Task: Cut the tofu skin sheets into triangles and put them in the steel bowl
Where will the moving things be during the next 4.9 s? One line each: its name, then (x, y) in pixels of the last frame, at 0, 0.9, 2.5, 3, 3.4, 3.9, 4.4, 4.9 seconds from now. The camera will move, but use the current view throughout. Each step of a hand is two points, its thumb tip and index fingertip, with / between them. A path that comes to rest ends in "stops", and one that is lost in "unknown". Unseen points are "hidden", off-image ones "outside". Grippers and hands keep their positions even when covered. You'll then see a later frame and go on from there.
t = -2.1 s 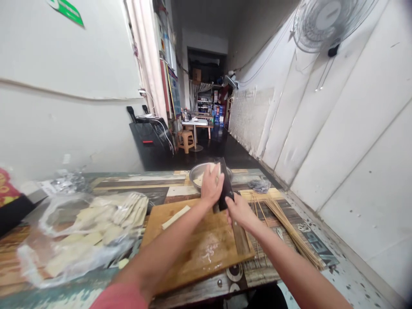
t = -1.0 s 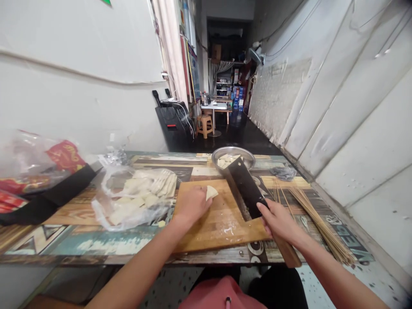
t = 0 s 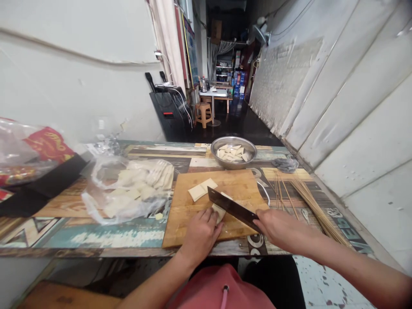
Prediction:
black cleaver: (234, 209) (230, 217) (269, 201) (271, 203) (253, 201) (242, 211) (232, 204) (261, 200)
tofu skin strip: (219, 211) (210, 214) (215, 195) hidden hidden hidden hidden hidden
tofu skin square: hidden (226, 196) (226, 196) (229, 198) (227, 208) (223, 210) (222, 209) (224, 212)
left hand: (222, 223)/(220, 216) (210, 226)/(214, 220) (213, 197)/(216, 196) (233, 188)/(225, 183) (225, 213)/(228, 209) (219, 220)/(224, 213) (219, 219)/(225, 212) (222, 220)/(225, 209)
right hand: (256, 220)/(261, 227) (253, 227)/(254, 236) (282, 219)/(287, 232) (284, 220)/(288, 233) (270, 217)/(269, 225) (264, 223)/(267, 232) (254, 216)/(256, 221) (274, 219)/(277, 232)

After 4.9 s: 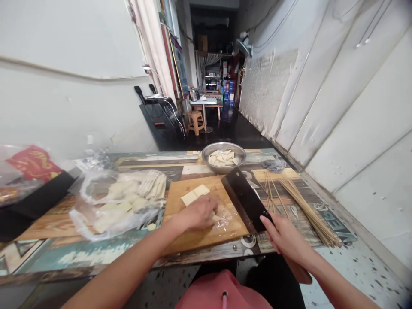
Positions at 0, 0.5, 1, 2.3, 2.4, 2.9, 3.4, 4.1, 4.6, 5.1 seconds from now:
black cleaver: (248, 200) (258, 205) (260, 205) (209, 198) (207, 198) (213, 209) (212, 211) (218, 192) (244, 200) (253, 202)
tofu skin strip: (195, 195) (195, 195) (195, 195) (189, 200) (188, 201) (194, 212) (190, 210) (192, 209) (202, 212) (211, 156)
tofu skin square: (216, 215) (212, 217) (207, 217) hidden hidden hidden hidden hidden hidden hidden
left hand: (214, 223)/(217, 212) (209, 222)/(213, 217) (203, 224)/(211, 216) (196, 205)/(194, 206) (196, 205)/(194, 206) (196, 222)/(202, 217) (195, 224)/(202, 217) (195, 220)/(200, 213) (197, 218)/(205, 211) (214, 161)/(212, 153)
right hand: (261, 216)/(265, 228) (267, 221)/(271, 233) (268, 223)/(271, 234) (224, 205)/(229, 210) (222, 204)/(227, 209) (230, 213)/(234, 220) (230, 217)/(235, 223) (233, 208)/(234, 213) (252, 216)/(255, 226) (258, 217)/(262, 229)

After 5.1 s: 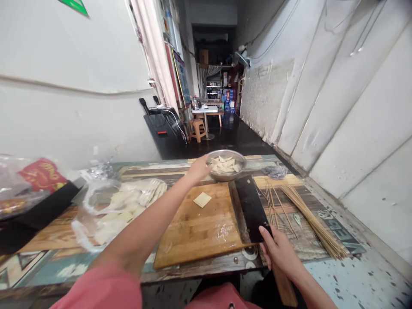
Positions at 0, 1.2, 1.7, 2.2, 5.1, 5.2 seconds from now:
black cleaver: (253, 210) (224, 217) (215, 210) (243, 204) (256, 207) (256, 208)
tofu skin square: (202, 200) (209, 220) (209, 219) (214, 219) hidden hidden
tofu skin strip: hidden hidden hidden hidden (128, 176) (156, 176)
left hand: (213, 168)/(212, 161) (204, 236)/(211, 224) (204, 233)/(211, 225) (206, 228)/(217, 217) (118, 178)/(122, 171) (149, 178)/(156, 171)
right hand: (259, 227)/(263, 239) (243, 222)/(247, 228) (234, 219)/(238, 222) (254, 221)/(257, 232) (261, 227)/(264, 241) (258, 227)/(264, 241)

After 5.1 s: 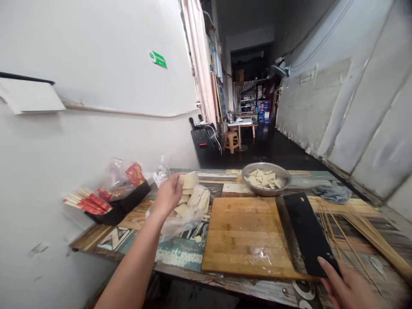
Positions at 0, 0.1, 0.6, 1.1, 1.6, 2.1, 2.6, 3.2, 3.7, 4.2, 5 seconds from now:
black cleaver: (310, 234) (310, 236) (309, 234) (279, 247) (271, 247) (265, 245) (257, 247) (271, 223) (292, 239) (300, 241) (306, 244)
tofu skin strip: (188, 181) (208, 184) (252, 227) (254, 245) (254, 242) (241, 245) (240, 247) (240, 249) (232, 239) (229, 227) (231, 234)
left hand: (183, 182)/(185, 176) (203, 185)/(208, 180) (241, 237)/(244, 235) (248, 266)/(256, 258) (248, 269)/(256, 257) (233, 262)/(241, 253) (232, 262)/(240, 253) (238, 257)/(240, 235) (230, 242)/(231, 236) (224, 226)/(232, 226) (226, 234)/(228, 232)
right hand: (320, 262)/(325, 282) (316, 260)/(325, 282) (321, 258)/(326, 278) (313, 267)/(320, 277) (301, 264)/(308, 273) (293, 261)/(300, 274) (286, 261)/(292, 273) (294, 249)/(295, 255) (313, 267)/(318, 283) (316, 271)/(328, 292) (322, 274)/(329, 295)

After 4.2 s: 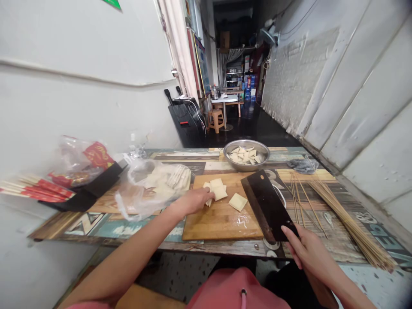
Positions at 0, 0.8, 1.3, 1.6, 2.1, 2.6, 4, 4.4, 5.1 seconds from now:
black cleaver: (271, 206) (276, 208) (279, 210) (266, 202) (263, 212) (264, 215) (263, 153) (270, 189) (251, 212)
tofu skin strip: (209, 201) (210, 206) (237, 169) hidden hidden hidden hidden hidden hidden
tofu skin square: (238, 202) (238, 202) (238, 202) (241, 200) (244, 213) (243, 212) (238, 151) hidden hidden
tofu skin strip: (218, 189) (218, 189) (218, 189) (218, 189) (218, 189) (218, 189) (218, 189) (221, 188) (233, 211)
left hand: (204, 201)/(213, 200) (205, 208)/(207, 205) (238, 173)/(239, 169) (246, 208)/(240, 202) (242, 223)/(245, 217) (243, 222)/(246, 216) (237, 152)/(241, 146) (224, 198)/(222, 190) (227, 229)/(236, 219)
right hand: (282, 228)/(289, 242) (286, 229)/(290, 243) (290, 231)/(293, 245) (287, 217)/(285, 223) (286, 226)/(290, 236) (287, 227)/(291, 238) (279, 168)/(279, 174) (285, 206)/(287, 218) (276, 225)/(279, 233)

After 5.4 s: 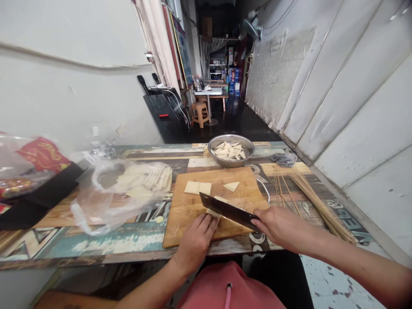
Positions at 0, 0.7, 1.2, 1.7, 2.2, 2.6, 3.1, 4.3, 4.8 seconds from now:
black cleaver: (229, 212) (227, 205) (223, 211) (224, 211) (226, 203) (247, 195) (263, 195) (244, 201) (234, 210)
tofu skin strip: (215, 210) (211, 216) (208, 215) (209, 215) (208, 216) (204, 202) (198, 194) hidden hidden
left hand: (211, 232)/(218, 219) (216, 229)/(215, 220) (208, 223)/(209, 216) (208, 223)/(210, 217) (207, 222)/(208, 216) (205, 211)/(206, 214) (193, 205)/(198, 200) (221, 216)/(225, 209) (213, 224)/(219, 215)
right hand: (255, 219)/(261, 226) (251, 214)/(254, 221) (246, 216)/(253, 224) (247, 216)/(254, 222) (249, 213)/(252, 218) (265, 212)/(265, 218) (275, 215)/(281, 229) (265, 216)/(265, 222) (257, 217)/(262, 227)

